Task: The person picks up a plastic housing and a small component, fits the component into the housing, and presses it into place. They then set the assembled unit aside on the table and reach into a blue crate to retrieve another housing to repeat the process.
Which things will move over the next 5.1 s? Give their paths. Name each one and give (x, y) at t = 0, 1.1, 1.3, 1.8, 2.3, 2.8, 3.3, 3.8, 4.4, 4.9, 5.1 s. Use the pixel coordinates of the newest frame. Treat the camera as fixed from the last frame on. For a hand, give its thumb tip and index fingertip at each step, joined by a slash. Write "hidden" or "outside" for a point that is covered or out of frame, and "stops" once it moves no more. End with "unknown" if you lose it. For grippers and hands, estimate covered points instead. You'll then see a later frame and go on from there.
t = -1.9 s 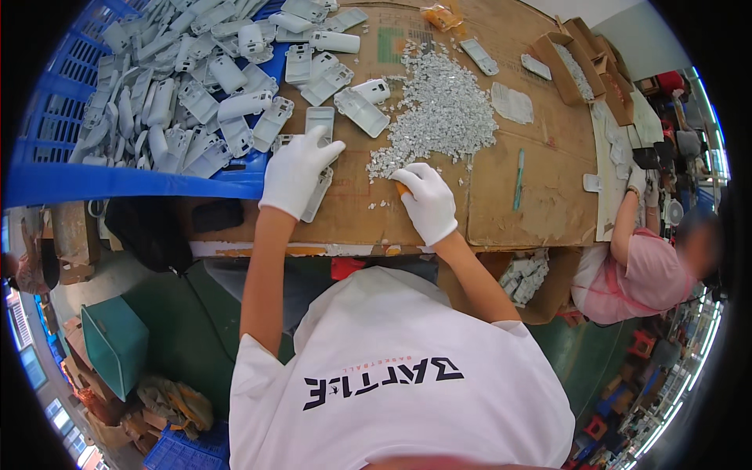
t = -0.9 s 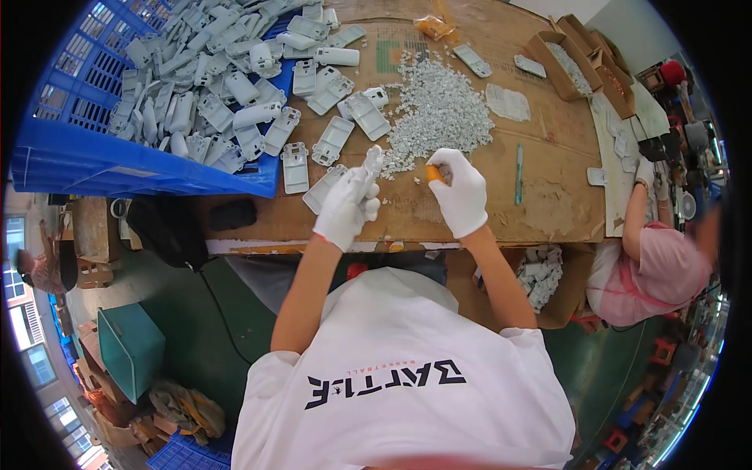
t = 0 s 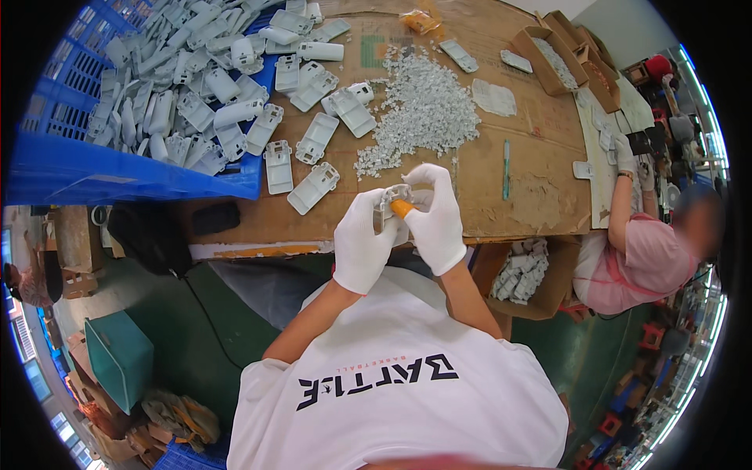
light gray plastic housing: (394, 209) (378, 293) (379, 296) (370, 296) (384, 294) (405, 243) (498, 159) (578, 139) stops
light gray plastic housing: (313, 188) (313, 188) (313, 188) (313, 188) (313, 188) (313, 188) (313, 188) (313, 188) (313, 188) (319, 181) (322, 174)
left hand: (392, 218)/(387, 194) (370, 297)/(369, 286) (367, 299)/(367, 289) (361, 301)/(363, 287) (372, 296)/(370, 288) (389, 241)/(387, 228) (351, 199)/(352, 164) (468, 258)/(452, 232) (447, 277)/(438, 281) (320, 178)/(310, 165) (319, 182)/(314, 162)
right hand: (398, 203)/(402, 186) (386, 296)/(381, 286) (383, 302)/(378, 289) (381, 307)/(373, 289) (384, 298)/(382, 285) (399, 281)/(405, 258) (489, 195)/(497, 182) (455, 179)/(463, 146) (423, 188)/(410, 188) (416, 180)/(411, 168) (409, 174)/(407, 165)

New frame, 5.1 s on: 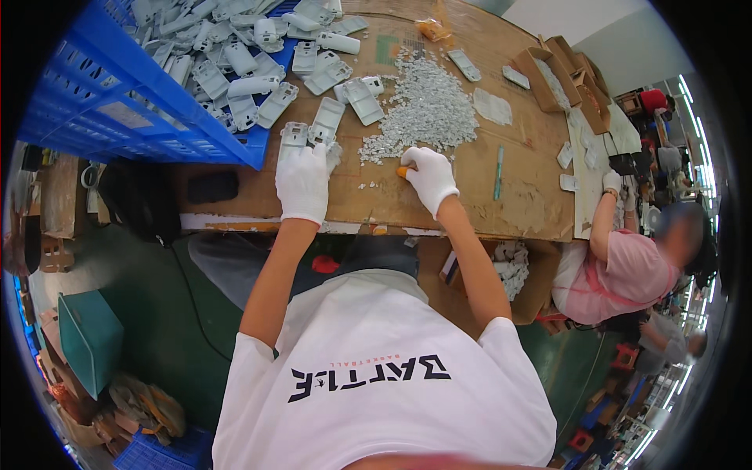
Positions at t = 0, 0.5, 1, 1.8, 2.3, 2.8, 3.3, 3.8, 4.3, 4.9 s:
light gray plastic housing: (328, 156) (371, 186) (389, 195) (420, 212) (435, 223) (442, 191) (575, 168) stops
light gray plastic housing: (291, 141) (291, 141) (291, 141) (291, 141) (291, 141) (291, 141) (294, 143) (303, 141) (299, 142) (416, 149)
left hand: (320, 167)/(318, 147) (365, 182)/(360, 149) (387, 192)/(385, 165) (401, 201)/(401, 194) (412, 205)/(412, 196) (434, 199)/(438, 171) (300, 164)/(292, 139) (303, 147)/(296, 140) (294, 152)/(280, 119) (409, 148)/(414, 127)
right hand: (407, 170)/(406, 161) (378, 177)/(377, 168) (396, 186)/(392, 174) (414, 208)/(418, 197) (414, 236)/(438, 205) (415, 216)/(441, 189) (560, 169)/(571, 168) (438, 175)/(445, 172) (433, 167)/(441, 164) (443, 157)/(444, 147)

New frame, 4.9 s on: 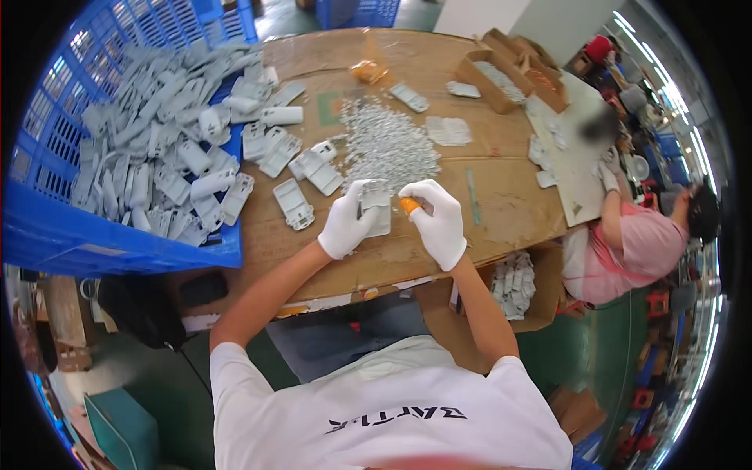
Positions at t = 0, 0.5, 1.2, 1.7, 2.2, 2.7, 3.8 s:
light gray plastic housing: (376, 208) (366, 201) (418, 184) (409, 172) (410, 187) (419, 193) (427, 208)
left hand: (370, 208)/(368, 185) (366, 208)/(363, 187) (409, 168)/(414, 162) (389, 172)/(396, 170) (383, 181)/(396, 174) (386, 187)/(406, 175) (398, 196)/(405, 192)
right hand: (404, 207)/(401, 197) (374, 199)/(377, 181) (422, 176)/(417, 158) (397, 179)/(402, 167) (394, 186)/(401, 171) (400, 200)/(410, 193) (409, 208)/(420, 205)

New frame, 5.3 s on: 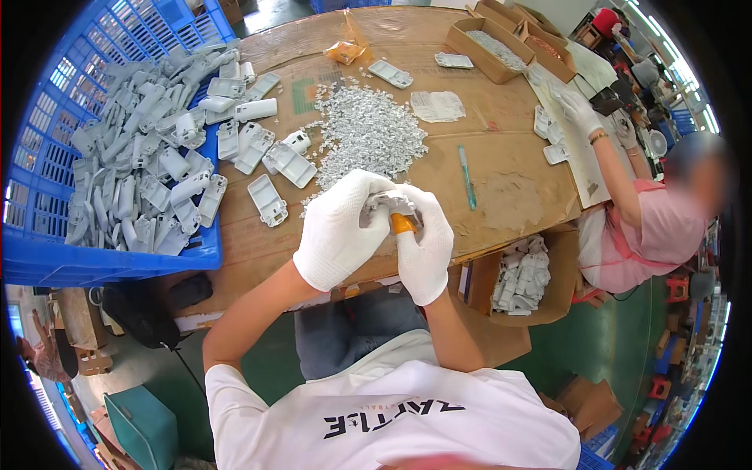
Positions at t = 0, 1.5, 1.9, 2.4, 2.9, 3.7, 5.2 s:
light gray plastic housing: (389, 208) (395, 249) (510, 159) (572, 162) stops
light gray plastic housing: (268, 200) (268, 200) (268, 200) (268, 200) (273, 242) (268, 248) (323, 242)
left hand: (378, 207)/(387, 193) (387, 242)/(393, 219) (328, 239)/(318, 203) (284, 240)/(266, 220) (291, 237)/(280, 233) (270, 239)/(267, 218) (324, 237)/(316, 215)
right hand: (399, 216)/(401, 187) (397, 278)/(402, 245) (506, 176)/(505, 155) (442, 179)/(444, 160) (399, 185)/(402, 179) (401, 177)/(401, 177) (408, 204)/(395, 198)

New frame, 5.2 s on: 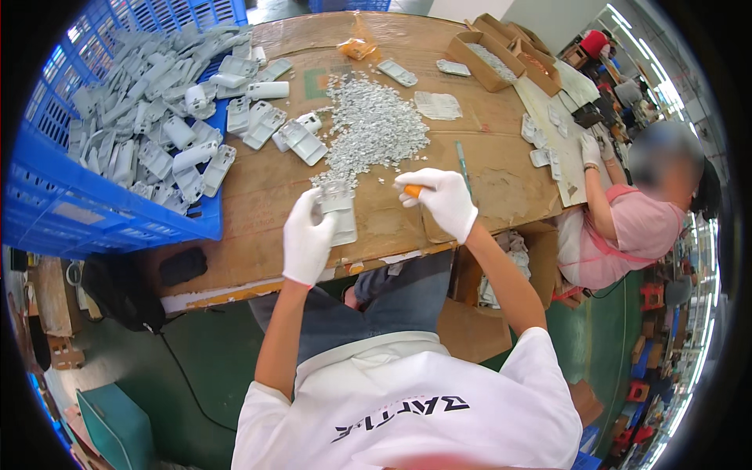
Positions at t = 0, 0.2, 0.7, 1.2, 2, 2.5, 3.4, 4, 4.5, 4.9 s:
light gray plastic housing: (338, 213) (352, 203) (328, 213) (339, 225) (373, 221) (383, 242) (388, 221) (396, 209) stops
left hand: (330, 215)/(323, 193) (342, 207)/(336, 182) (321, 214)/(313, 192) (330, 230)/(325, 202) (367, 218)/(363, 196) (378, 239)/(381, 220) (380, 221)/(379, 202) (382, 220)/(387, 189) (390, 216)/(393, 182) (395, 214)/(397, 182)
right hand: (413, 188)/(401, 183) (385, 199)/(376, 191) (401, 191)/(392, 183) (407, 194)/(399, 188) (377, 212)/(375, 196) (395, 236)/(388, 219) (394, 221)/(389, 203) (394, 211)/(397, 188) (399, 227)/(390, 206) (403, 233)/(395, 204)

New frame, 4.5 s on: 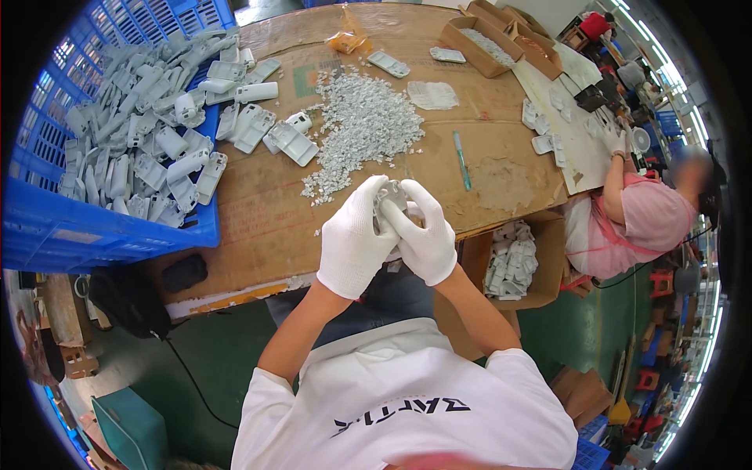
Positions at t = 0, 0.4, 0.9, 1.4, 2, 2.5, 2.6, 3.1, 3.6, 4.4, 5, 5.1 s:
light gray plastic housing: (390, 208) (393, 205) (418, 195) (533, 114) stops
light gray plastic housing: (294, 143) (294, 143) (294, 143) (294, 146) (332, 249) (326, 225) (327, 224) (342, 214) (404, 216) (420, 292) (411, 269) (415, 264)
left hand: (382, 215)/(383, 179) (389, 212)/(389, 178) (398, 195)/(388, 168) (288, 141)/(271, 125) (327, 254)/(327, 211) (319, 229)/(307, 191) (321, 227)/(309, 190) (342, 212)/(334, 185) (402, 213)/(403, 183) (419, 292)/(420, 287) (400, 257)/(397, 248) (402, 265)/(398, 242)
right hand: (394, 224)/(382, 205) (399, 230)/(388, 202) (426, 221)/(426, 202) (485, 124)/(488, 120) (413, 151)/(416, 148) (419, 152)/(424, 143) (412, 149)/(415, 140) (357, 208)/(353, 197) (411, 210)/(417, 206) (425, 296)/(430, 292) (427, 283)/(431, 246) (427, 275)/(437, 241)

